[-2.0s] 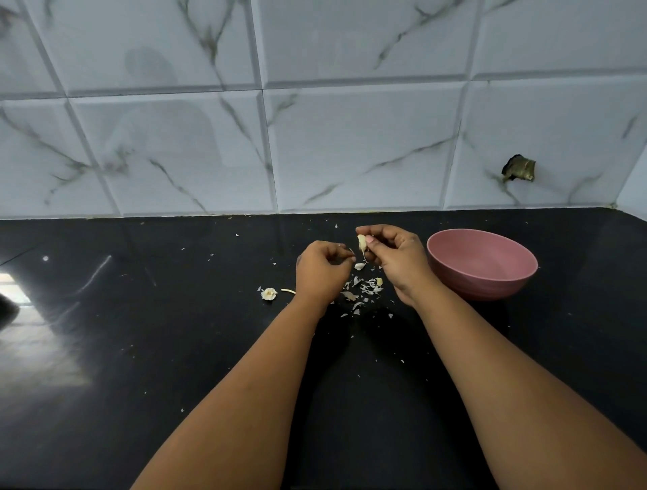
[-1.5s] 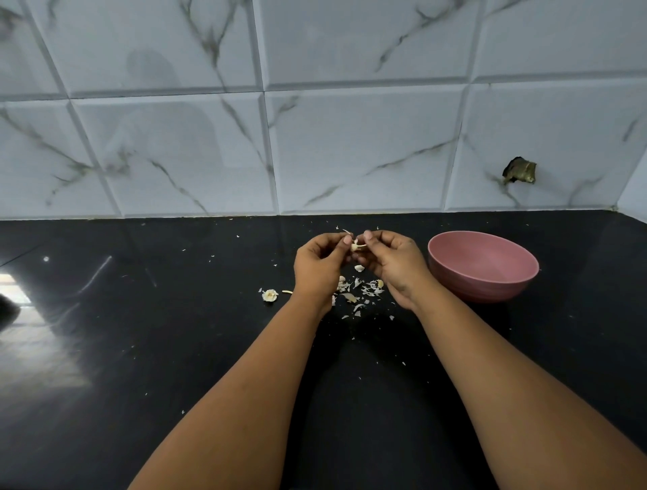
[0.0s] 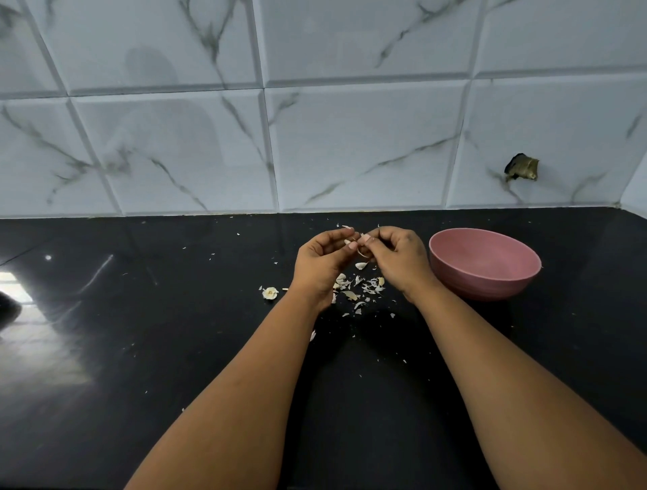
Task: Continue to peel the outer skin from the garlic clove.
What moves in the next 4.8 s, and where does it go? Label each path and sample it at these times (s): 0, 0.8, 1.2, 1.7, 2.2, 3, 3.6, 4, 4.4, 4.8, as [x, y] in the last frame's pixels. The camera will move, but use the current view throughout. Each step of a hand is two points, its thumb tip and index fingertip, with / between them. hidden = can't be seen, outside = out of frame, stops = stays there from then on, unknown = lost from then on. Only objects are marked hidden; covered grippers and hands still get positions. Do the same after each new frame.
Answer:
garlic clove: [359, 242] [351, 237] [357, 234] [359, 234] [358, 240] [355, 240] [345, 235] [354, 238] [359, 240] [361, 239]
left hand: [358, 249]/[355, 234] [354, 245]/[347, 227] [356, 242]/[358, 232] [353, 242]/[362, 232] [355, 244]/[361, 237] [354, 244]/[355, 244] [340, 236]/[339, 234] [350, 238]/[349, 235] [357, 239]/[356, 240] [354, 238]/[358, 241]
right hand: [363, 237]/[359, 243] [351, 244]/[356, 235] [354, 243]/[359, 232] [358, 243]/[365, 239] [358, 240]/[362, 240] [361, 240]/[361, 247] [373, 241]/[359, 232] [355, 244]/[358, 243] [363, 240]/[361, 240] [370, 235]/[365, 239]

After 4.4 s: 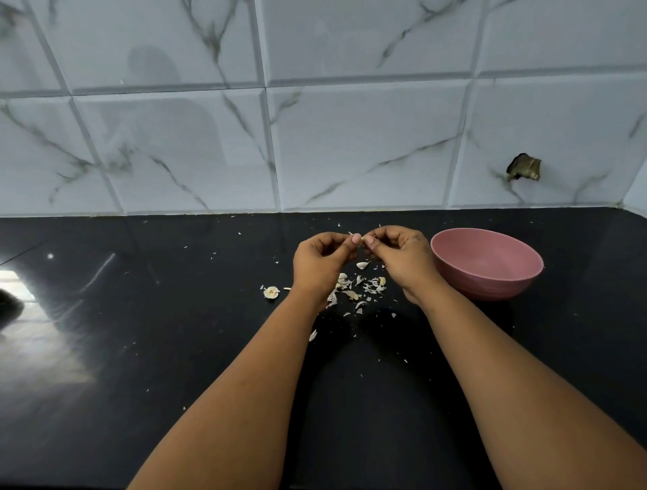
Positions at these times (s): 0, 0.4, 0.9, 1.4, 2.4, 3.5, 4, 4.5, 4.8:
right hand: [364, 239]/[362, 240] [371, 234]/[366, 238] [365, 252]/[364, 244] [358, 243]/[358, 230] [377, 244]/[369, 243] [362, 247]/[372, 229] [363, 247]/[374, 225] [356, 250]/[358, 252] [359, 245]/[357, 253]

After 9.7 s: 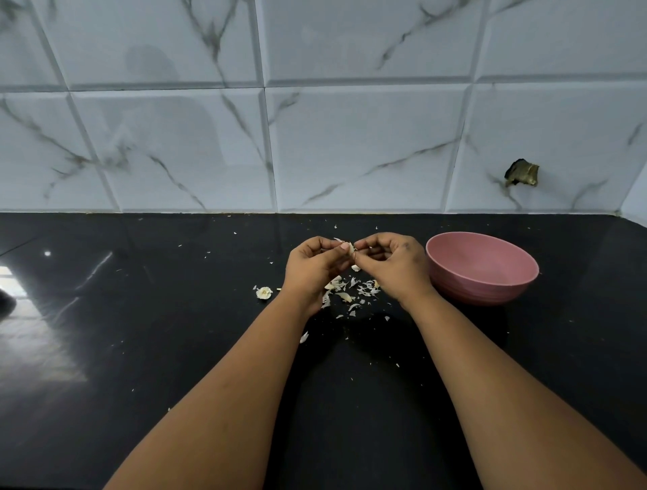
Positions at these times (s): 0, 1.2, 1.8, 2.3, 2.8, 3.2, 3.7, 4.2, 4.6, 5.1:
left hand: [349, 249]/[344, 250] [350, 251]/[344, 254] [350, 252]/[345, 255] [349, 252]/[344, 253] [349, 253]/[346, 253] [349, 254]/[346, 253] [349, 253]/[347, 251] [352, 256]/[349, 253] [350, 255]/[350, 252] [335, 247]/[339, 238]
right hand: [350, 252]/[354, 247] [351, 251]/[352, 248] [352, 253]/[352, 248] [351, 252]/[351, 248] [350, 253]/[351, 250] [352, 255]/[352, 252] [352, 251]/[353, 250] [351, 254]/[355, 258] [357, 250]/[356, 254] [369, 248]/[365, 265]

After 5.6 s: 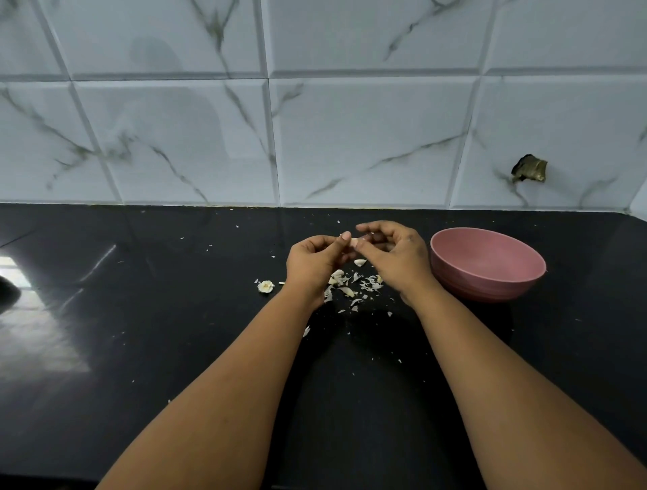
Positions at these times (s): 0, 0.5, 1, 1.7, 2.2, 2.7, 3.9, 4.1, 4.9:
left hand: [350, 236]/[350, 245] [355, 246]/[356, 243] [355, 248]/[355, 243] [358, 250]/[357, 247] [362, 253]/[361, 249] [358, 257]/[360, 250] [361, 250]/[361, 248] [356, 246]/[356, 240] [355, 243]/[359, 242]
right hand: [355, 242]/[355, 231] [360, 243]/[358, 237] [359, 245]/[361, 234] [361, 245]/[361, 238] stops

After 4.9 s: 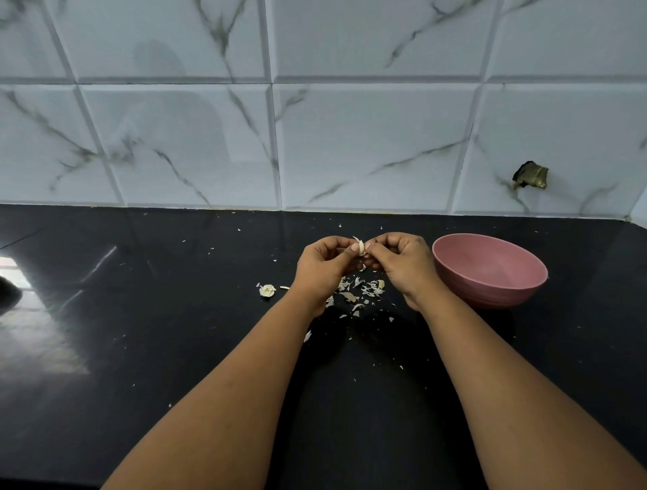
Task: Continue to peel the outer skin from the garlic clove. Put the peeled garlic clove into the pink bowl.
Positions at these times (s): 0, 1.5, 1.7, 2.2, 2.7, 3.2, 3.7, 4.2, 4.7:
left hand: [357, 248]/[361, 247] [362, 258]/[361, 249] [363, 262]/[361, 249] [353, 253]/[354, 245] [356, 251]/[356, 252] [356, 250]/[359, 249] [354, 249]/[357, 249] [374, 265]/[361, 280] [337, 245]/[345, 254]
right hand: [366, 244]/[363, 247] [357, 252]/[374, 243] [362, 251]/[369, 246] [364, 257]/[357, 237] [367, 251]/[361, 246] [355, 250]/[365, 248] [364, 238]/[362, 226] [468, 235]/[457, 231] [467, 228]/[475, 232]

